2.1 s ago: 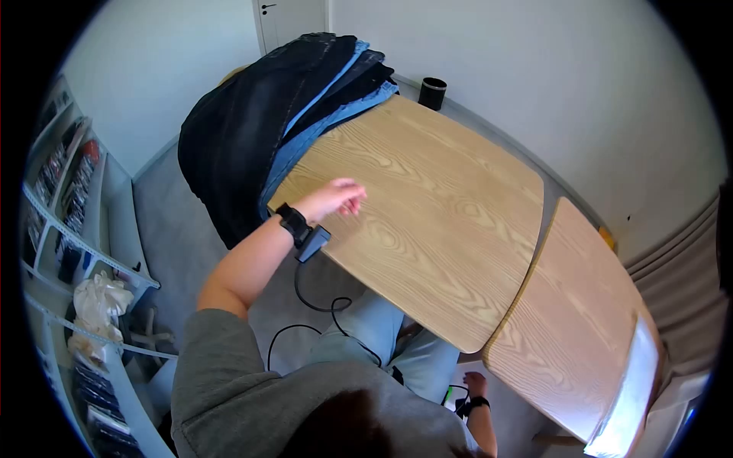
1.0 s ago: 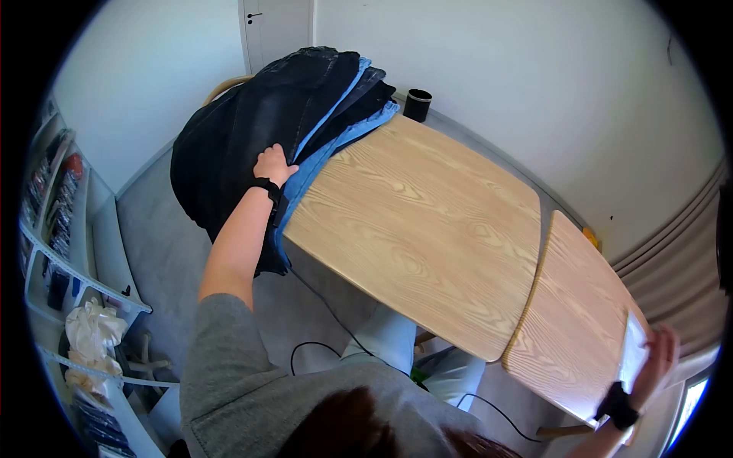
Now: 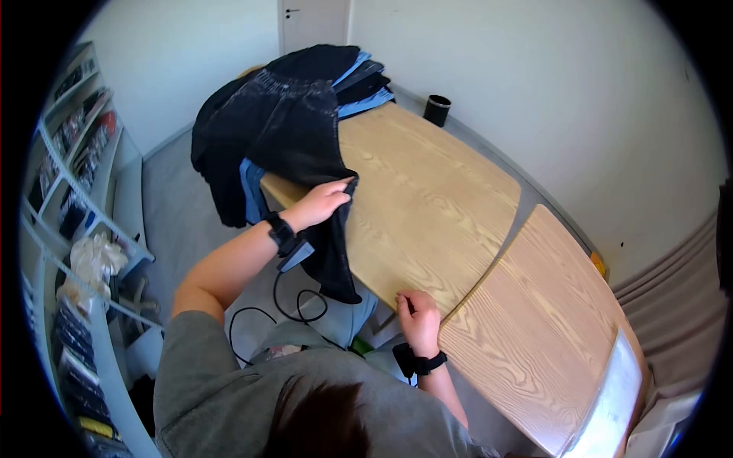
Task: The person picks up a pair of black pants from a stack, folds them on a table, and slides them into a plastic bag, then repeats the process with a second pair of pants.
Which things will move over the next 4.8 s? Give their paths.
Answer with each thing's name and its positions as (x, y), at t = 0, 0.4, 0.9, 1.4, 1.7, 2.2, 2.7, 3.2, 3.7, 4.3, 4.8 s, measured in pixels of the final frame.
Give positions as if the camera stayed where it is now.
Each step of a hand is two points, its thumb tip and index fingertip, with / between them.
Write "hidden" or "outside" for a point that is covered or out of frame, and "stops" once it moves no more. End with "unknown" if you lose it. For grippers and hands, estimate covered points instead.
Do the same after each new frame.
black jeans with elastic waistband: (292, 132) (284, 139) (279, 131) (264, 137) (206, 147) (186, 171) (183, 162) (214, 176) (198, 192) (197, 203) (216, 191)
left hand: (347, 193)/(355, 179) (312, 159)/(314, 164) (239, 103)/(223, 98) (240, 75)/(243, 72) (165, 67)/(169, 57) (140, 124)/(148, 113) (139, 114)/(145, 105) (160, 175)/(163, 155) (151, 174)/(155, 156) (157, 202)/(153, 190) (183, 155)/(179, 142)
right hand: (403, 295)/(403, 293) (351, 267)/(359, 246) (335, 243)/(334, 228) (333, 237)/(332, 224) (281, 214)/(278, 204) (231, 228)/(228, 205) (243, 174)/(252, 168) (252, 107)/(252, 110) (242, 120)/(249, 129) (245, 162)/(256, 153) (258, 142)/(260, 146)

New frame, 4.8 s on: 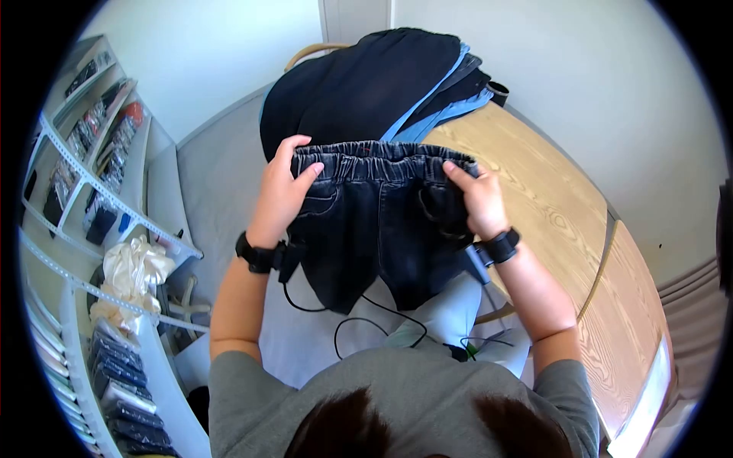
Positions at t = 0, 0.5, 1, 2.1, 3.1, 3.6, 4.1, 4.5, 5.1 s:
black jeans with elastic waistband: (380, 218) (393, 183) (388, 214) (382, 193) (436, 302) (617, 272) (576, 296) (576, 298) (569, 298)
left hand: (318, 163)/(307, 143) (397, 169)/(382, 155) (348, 181)/(341, 165) (346, 135)/(337, 107) (85, 166)/(72, 149) (419, 107)/(416, 90) (439, 152)/(441, 161) (443, 155)/(440, 170) (437, 151)/(436, 159)
right hand: (447, 161)/(443, 165) (406, 167)/(407, 157) (406, 201)/(408, 158) (421, 231)/(432, 178) (539, 280)/(549, 270) (676, 345)/(681, 338) (637, 373)/(637, 374) (629, 372)/(626, 382) (631, 377)/(628, 382)

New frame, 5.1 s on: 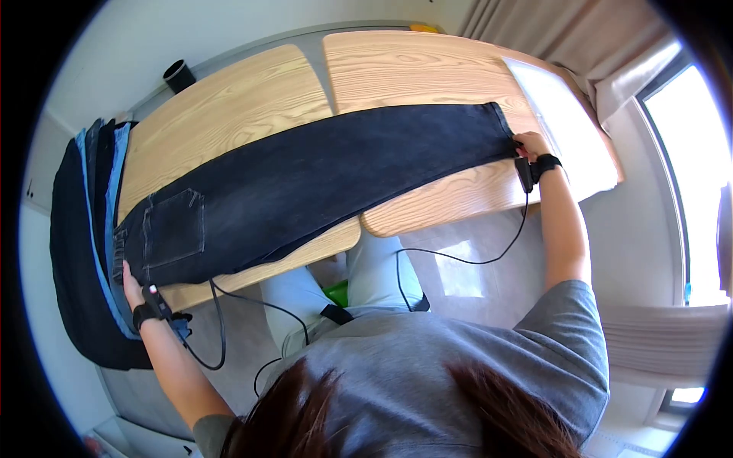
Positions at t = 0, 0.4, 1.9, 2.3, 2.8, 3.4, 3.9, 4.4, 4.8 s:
black jeans with elastic waistband: (321, 183) (291, 186) (312, 193) (305, 198) (317, 199) (290, 209) (301, 206) (343, 198) (336, 185)
left hand: (125, 255)/(136, 250) (204, 256)/(189, 239) (248, 262)/(239, 233) (255, 275)/(247, 241) (178, 267)/(179, 249) (177, 192)/(175, 185) (179, 193)/(176, 179) (223, 263)/(215, 236) (241, 252)/(230, 223)
right hand: (512, 129)/(515, 136) (501, 135)/(517, 145) (533, 138)/(532, 149) (529, 143)/(529, 155) (526, 124)/(530, 117) (440, 122)/(443, 116) (454, 121)/(455, 114) (528, 143)/(535, 159) (549, 115)/(554, 119)

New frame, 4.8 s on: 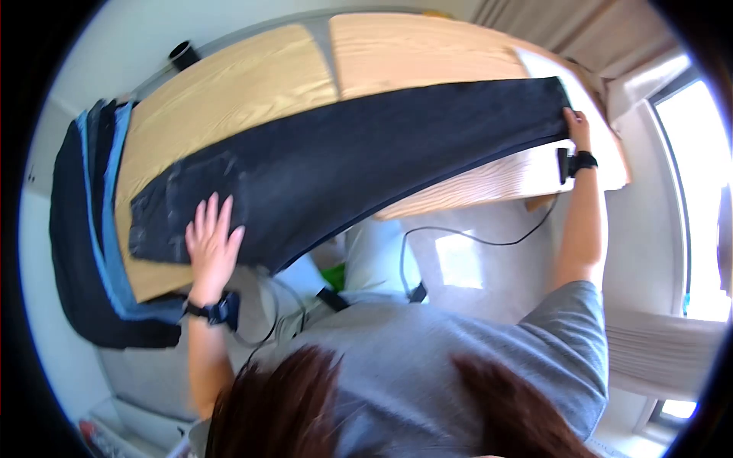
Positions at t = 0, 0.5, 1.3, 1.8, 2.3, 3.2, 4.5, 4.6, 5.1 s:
black jeans with elastic waistband: (338, 163) (288, 181) (269, 189) (268, 177) (255, 184) (253, 185) (355, 160) (357, 158) (330, 164)
left hand: (236, 229)/(226, 198) (266, 267)/(270, 228) (204, 264)/(201, 246) (197, 232)/(190, 238) (188, 256)/(180, 256) (182, 244)/(177, 244) unknown
right hand: (561, 107)/(566, 112) (338, 251)/(313, 226) (359, 209)/(336, 199) (342, 171)/(349, 167) (343, 163)/(352, 163) (256, 228)/(242, 199) (540, 138)/(545, 143) (545, 134)/(549, 136) (540, 133)/(532, 155)

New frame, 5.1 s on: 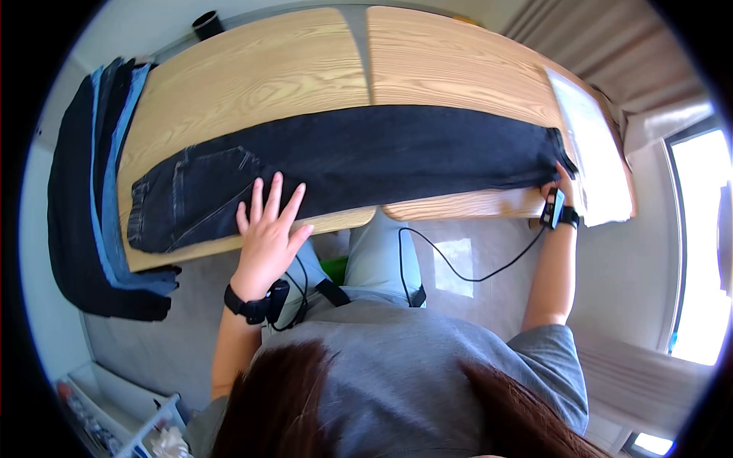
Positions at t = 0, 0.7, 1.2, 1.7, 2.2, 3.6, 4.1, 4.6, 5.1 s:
black jeans with elastic waistband: (349, 158) (277, 171) (262, 171) (280, 170) (281, 171) (372, 146) (376, 146) (376, 148) (384, 148)
left hand: (304, 225)/(300, 185) (304, 227)/(294, 200) (303, 230)/(286, 198) (296, 230)/(281, 182) (297, 230)/(295, 185) (346, 69)/(345, 50) (303, 209)/(295, 154) (302, 202)/(286, 154) (298, 203)/(312, 169)
right hand: (557, 157)/(547, 177) (349, 191)/(332, 164) (315, 204)/(293, 173) (337, 197)/(329, 157) (407, 179)/(409, 148) (288, 220)/(298, 190) (388, 209)/(385, 193) (449, 151)/(460, 150) (473, 136)/(466, 133)

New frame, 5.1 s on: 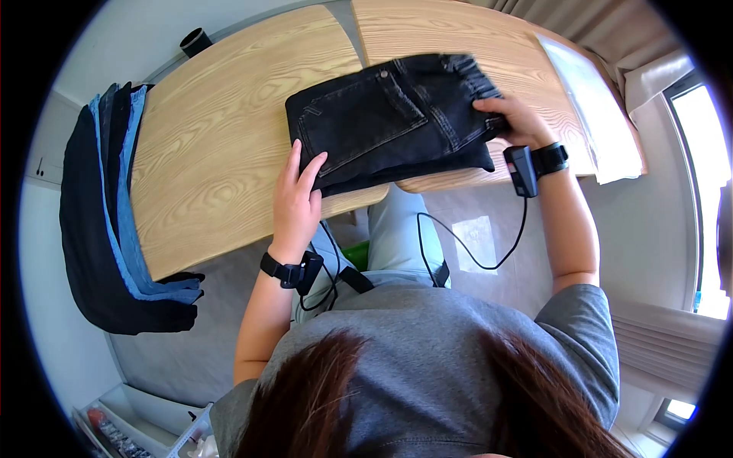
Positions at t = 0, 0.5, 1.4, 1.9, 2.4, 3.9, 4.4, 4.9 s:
clear plastic bag: (593, 109) (593, 109) (593, 109) (593, 109) (593, 109) (593, 109) (598, 103) (552, 81)
left hand: (313, 187)/(322, 151) (425, 170)/(411, 124) (447, 149)/(413, 135) (424, 136)/(417, 132) (417, 134)/(417, 133) (325, 187)/(341, 146) (326, 189)/(339, 146) (332, 191)/(340, 144)
right hand: (473, 101)/(466, 100) (468, 112)/(462, 117) (468, 103)/(463, 108) (465, 101)/(463, 109) (473, 132)/(455, 94) (576, 126)/(586, 123) (590, 119)/(592, 123) (575, 54)/(559, 51)

